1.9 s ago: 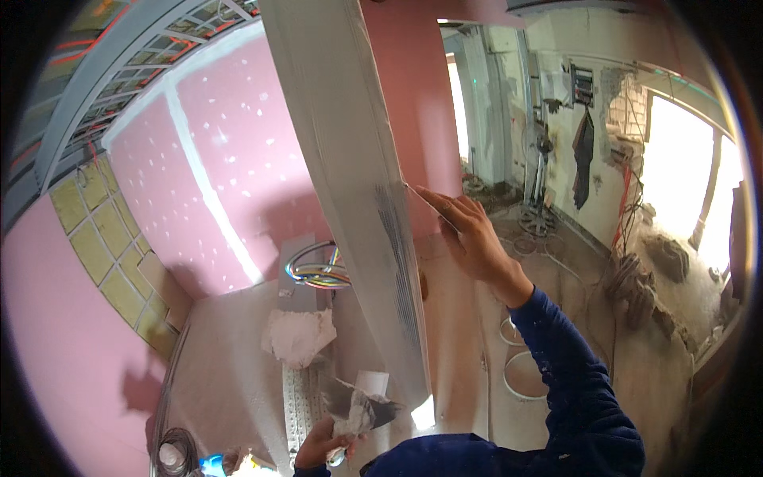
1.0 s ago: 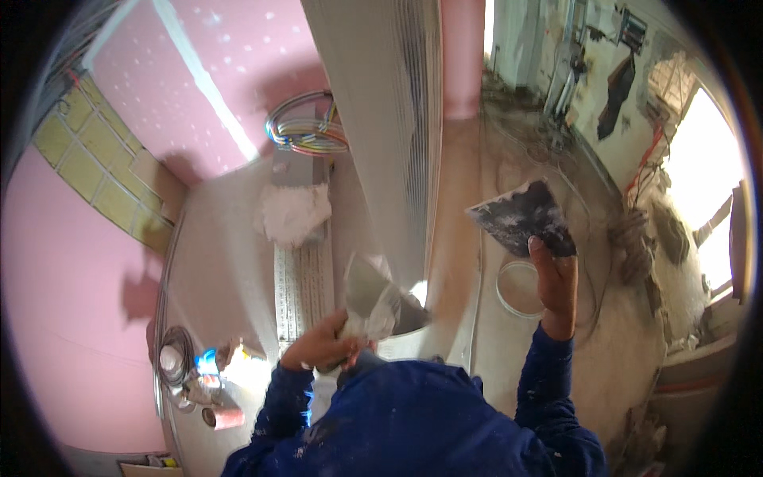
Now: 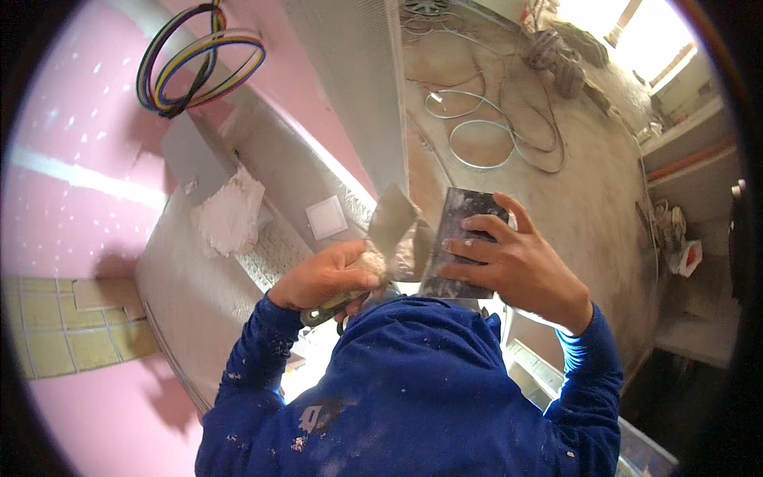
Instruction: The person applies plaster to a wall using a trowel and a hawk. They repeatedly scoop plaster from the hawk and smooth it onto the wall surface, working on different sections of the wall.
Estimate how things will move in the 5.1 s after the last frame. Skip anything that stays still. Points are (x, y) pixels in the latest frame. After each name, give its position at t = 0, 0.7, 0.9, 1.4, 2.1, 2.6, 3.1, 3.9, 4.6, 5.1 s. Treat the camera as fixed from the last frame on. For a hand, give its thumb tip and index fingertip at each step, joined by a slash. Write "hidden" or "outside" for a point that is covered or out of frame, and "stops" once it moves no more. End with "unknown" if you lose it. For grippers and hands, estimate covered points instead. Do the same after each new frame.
dark rectangular steel skimming blade: (465, 243) (474, 230) (486, 234) (456, 231) (439, 274) (463, 234) (465, 201) (395, 161) (399, 149) (431, 172)
wide putty knife with handle: (392, 242) (372, 250) (367, 242) (406, 273) (388, 270) (381, 249) (281, 243) (275, 242) (275, 232) (280, 229)
left hand: (378, 281)/(386, 263) (345, 294)/(357, 274) (351, 289)/(361, 265) (395, 315)/(393, 286) (359, 309)/(379, 282) (361, 295)/(376, 267) (273, 295)/(282, 257) (262, 281)/(270, 256) (258, 265)/(273, 244) (258, 262)/(274, 240)
right hand: (482, 273)/(450, 268) (480, 243)/(464, 222) (504, 225)/(493, 209) (475, 222)/(463, 206) (445, 309)/(432, 282) (459, 281)/(427, 269) (474, 212)/(463, 185) (408, 146)/(405, 142) (404, 119)/(406, 122) (465, 134)/(459, 130)

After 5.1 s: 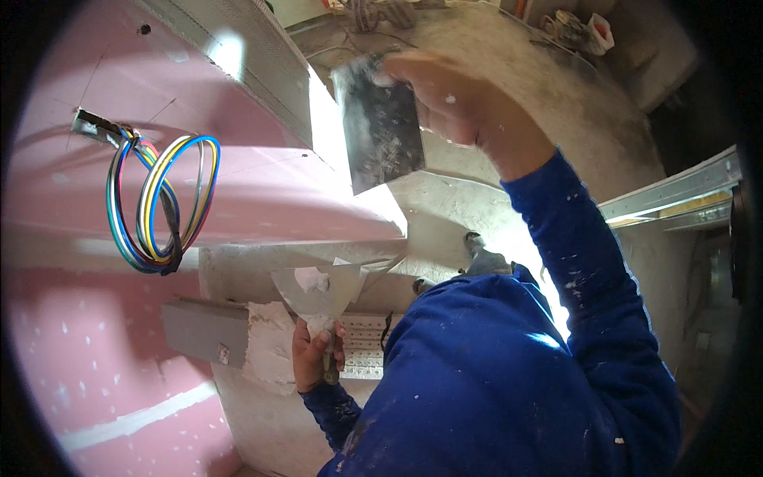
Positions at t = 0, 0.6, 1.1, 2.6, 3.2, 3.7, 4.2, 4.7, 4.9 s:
dark rectangular steel skimming blade: (379, 123) (356, 115) (360, 153) (401, 120) (289, 59) (379, 179) (419, 173) (418, 152) (393, 118)
wide putty knife with handle: (318, 293) (319, 297) (316, 297) (322, 283) (328, 282) (333, 246) (287, 244) (323, 281) (307, 288)
left hand: (325, 332)/(322, 308) (328, 335)/(325, 315) (323, 336)/(320, 311) (328, 320)/(328, 300) (333, 323)/(332, 302) (330, 302)/(335, 271) (298, 296)/(296, 269) (320, 326)/(323, 304) (308, 332)/(312, 309)
right hand: (374, 75)/(367, 82) (351, 93)/(356, 96) (352, 125)/(350, 130) (400, 109)/(386, 108) (277, 31)/(276, 42) (415, 230)/(367, 244) (441, 209)/(396, 218) (429, 124)/(406, 126) (411, 95)/(387, 102)

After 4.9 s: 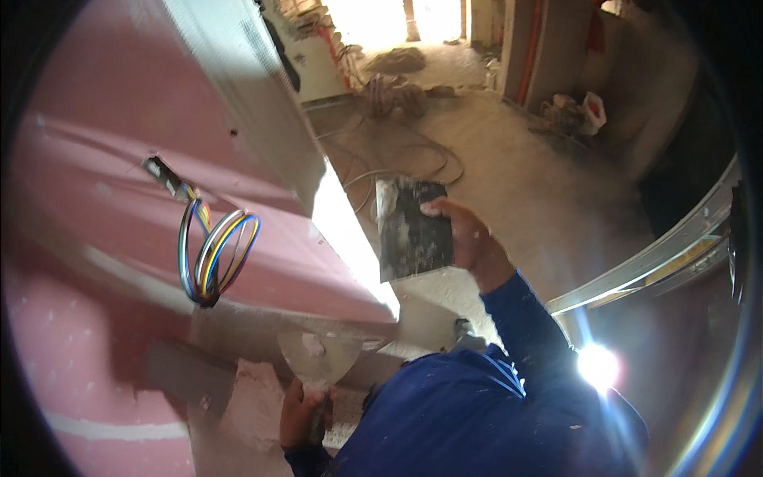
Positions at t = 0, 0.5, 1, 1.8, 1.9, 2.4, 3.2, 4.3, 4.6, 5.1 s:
dark rectangular steel skimming blade: (414, 228) (360, 218) (346, 202) (333, 128) (330, 126) (382, 217) (308, 111) (393, 229) (397, 278) (415, 116)
wide putty knife with handle: (320, 358) (314, 357) (313, 359) (289, 353) (289, 356) (303, 353) (289, 359) (335, 336) (342, 319) (326, 345)
left hand: (318, 395)/(321, 376) (315, 394)/(312, 371) (314, 395)/(314, 378) (298, 388)/(294, 369) (299, 392)/(293, 372) (307, 389)/(305, 372) (297, 390)/(296, 378) (329, 379)/(332, 358) (345, 372)/(350, 351) (307, 389)/(312, 359)
right hand: (430, 210)/(410, 213) (358, 194)/(351, 194) (334, 152)/(329, 164) (343, 155)/(336, 125) (333, 158)/(329, 117) (380, 202)/(374, 203) (295, 64)/(288, 85) (412, 250)/(382, 226) (419, 322)/(385, 326) (446, 106)/(428, 98)

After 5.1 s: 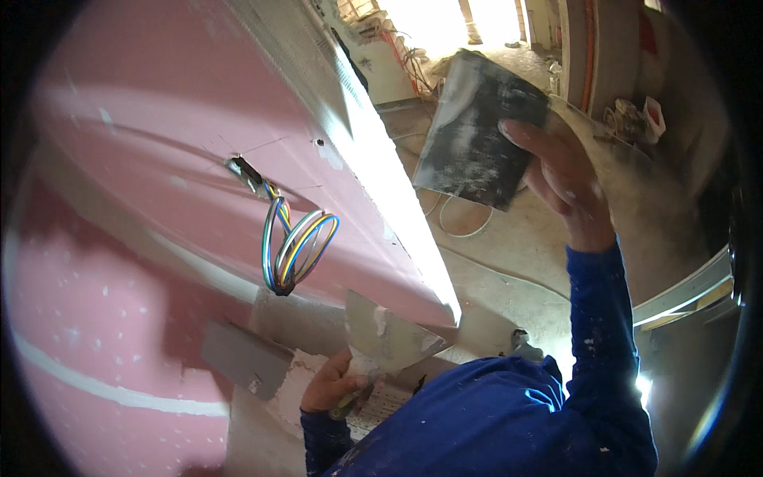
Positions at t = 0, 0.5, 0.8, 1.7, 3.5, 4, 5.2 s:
dark rectangular steel skimming blade: (480, 131) (381, 94) (387, 133) (343, 70) (375, 34) (410, 72) (507, 182)
wide putty knife with handle: (386, 340) (384, 350) (389, 348) (393, 348) (402, 339) (398, 344) (454, 297)
left hand: (363, 379)/(371, 353) (364, 389)/(374, 366) (368, 386)/(378, 368) (376, 383)/(385, 365) (390, 368)/(392, 351) (389, 374)/(393, 362) (446, 338)/(451, 316)
right hand: (508, 123)/(492, 114) (386, 116)/(394, 113) (394, 169)/(395, 164) (316, 14)/(323, 32) (353, 34)/(378, 20) (408, 68)/(405, 70) (527, 198)/(499, 179)

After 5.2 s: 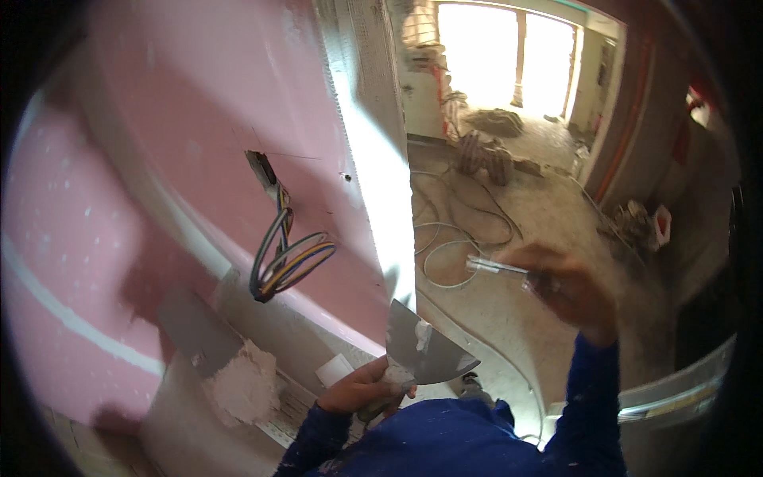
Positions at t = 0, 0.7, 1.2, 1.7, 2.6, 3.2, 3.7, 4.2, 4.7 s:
dark rectangular steel skimming blade: (507, 270) (473, 231) (426, 64) (348, 41) (374, 134) (360, 201) (475, 261) (391, 225) (400, 262)
wide putty knife with handle: (420, 351) (447, 347) (435, 368) (460, 359) (502, 341) (486, 324) (478, 290) (485, 324) (484, 343)
left hand: (400, 386)/(411, 366) (467, 375)/(451, 361) (466, 399)/(441, 386) (494, 370)/(477, 367) (537, 338)/(513, 345) (519, 329)/(498, 334) (510, 303)/(491, 303) (518, 325)/(499, 332) (513, 342)/(497, 349)
right hand: (520, 289)/(501, 265) (491, 243)/(474, 222) (431, 72)/(417, 44) (346, 64)/(354, 26) (386, 143)/(388, 137) (375, 197)/(363, 204) (487, 247)/(484, 257) (403, 231)/(397, 227) (407, 265)/(402, 262)

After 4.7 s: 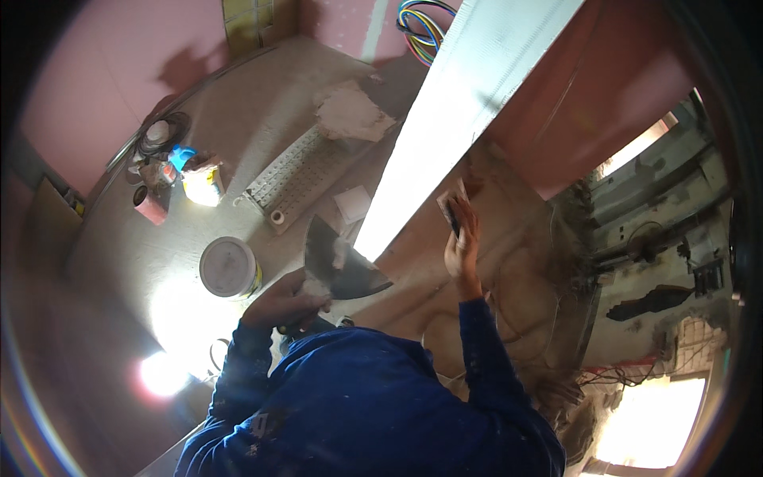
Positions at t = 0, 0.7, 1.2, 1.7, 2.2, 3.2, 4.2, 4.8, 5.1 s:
dark rectangular steel skimming blade: (454, 207) (457, 275) (447, 275) (434, 296) (454, 288) (375, 234) (516, 149) (504, 153) (485, 170)
wide putty knife with handle: (336, 265) (374, 248) (385, 265) (379, 252) (375, 299) (312, 207) (268, 158) stops
left hand: (322, 298)/(324, 285) (351, 283)/(357, 268) (361, 299)/(363, 283) (360, 294)/(354, 284) (348, 319)/(342, 304) (275, 204)/(287, 217) (236, 159)/(251, 170) stops
right hand: (451, 223)/(453, 202) (479, 280)/(472, 267) (457, 293)/(449, 275) (452, 294)/(444, 287) (472, 305)/(461, 281) (360, 274)/(341, 230) (503, 187)/(501, 120) (487, 181)/(485, 124) (464, 197)/(462, 147)

